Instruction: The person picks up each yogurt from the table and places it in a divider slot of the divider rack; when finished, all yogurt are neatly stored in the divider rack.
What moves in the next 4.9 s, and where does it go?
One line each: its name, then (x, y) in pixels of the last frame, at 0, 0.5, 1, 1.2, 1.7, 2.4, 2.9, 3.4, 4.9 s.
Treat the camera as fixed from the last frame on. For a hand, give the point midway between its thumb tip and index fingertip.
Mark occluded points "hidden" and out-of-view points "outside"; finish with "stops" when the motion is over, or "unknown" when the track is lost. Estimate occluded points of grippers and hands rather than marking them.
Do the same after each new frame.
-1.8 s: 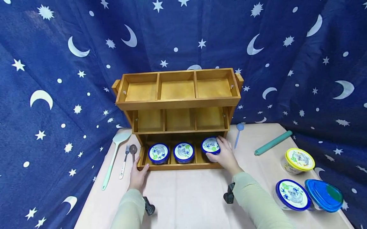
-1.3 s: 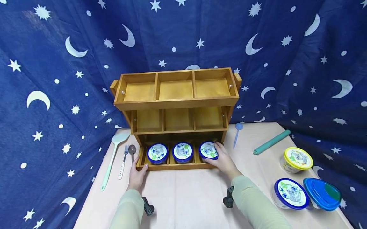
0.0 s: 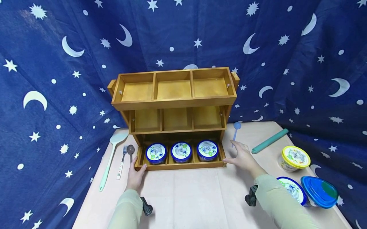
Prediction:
blue-rimmed yogurt cup: (291, 191) (291, 191) (291, 191) (291, 191) (291, 191) (286, 196) (284, 194) (270, 188) (264, 182)
right hand: (232, 151) (247, 153) (262, 157) (266, 159) (271, 167) (274, 176) (271, 176) (257, 167) (267, 181)

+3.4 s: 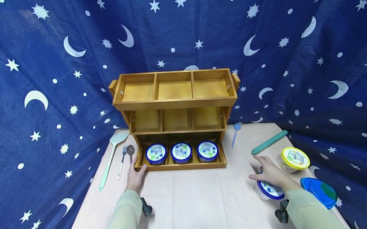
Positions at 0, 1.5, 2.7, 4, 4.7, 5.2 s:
blue-rimmed yogurt cup: (270, 188) (264, 182) (252, 159) (233, 131) (221, 122) (217, 122)
right hand: (257, 168) (267, 181) (257, 158) (239, 133) (226, 123) (221, 123)

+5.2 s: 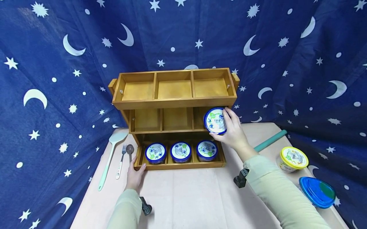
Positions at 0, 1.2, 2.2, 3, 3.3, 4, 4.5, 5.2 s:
right hand: (221, 122) (218, 121) (238, 127) (270, 132) (284, 136) (300, 146) (302, 154) (297, 157)

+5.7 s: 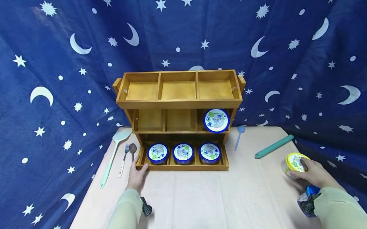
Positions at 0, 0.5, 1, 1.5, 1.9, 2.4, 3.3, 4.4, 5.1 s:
yellow-rimmed yogurt cup: (296, 165) (292, 164) (278, 164) (266, 165) (257, 164) (252, 160) (234, 155) (203, 143) (189, 130)
right hand: (303, 166) (300, 165) (288, 165) (276, 165) (266, 165) (260, 159) (241, 157) (210, 144) (197, 133)

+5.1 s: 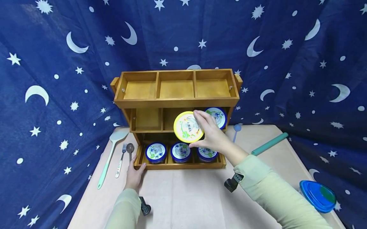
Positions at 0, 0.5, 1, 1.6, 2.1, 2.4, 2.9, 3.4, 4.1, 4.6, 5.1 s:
yellow-rimmed yogurt cup: (189, 127) (185, 123) (182, 122) (179, 122) stops
right hand: (195, 131) (192, 126) (188, 126) (185, 125) (184, 123) (184, 123) (184, 122) (183, 122) (189, 126) (196, 128) (208, 129)

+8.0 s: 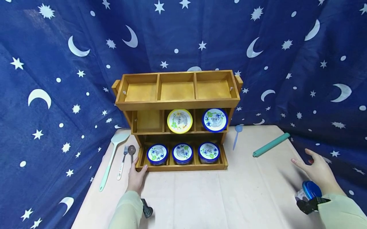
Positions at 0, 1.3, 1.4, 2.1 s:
right hand: (308, 155) (311, 170) (308, 169) (303, 164)

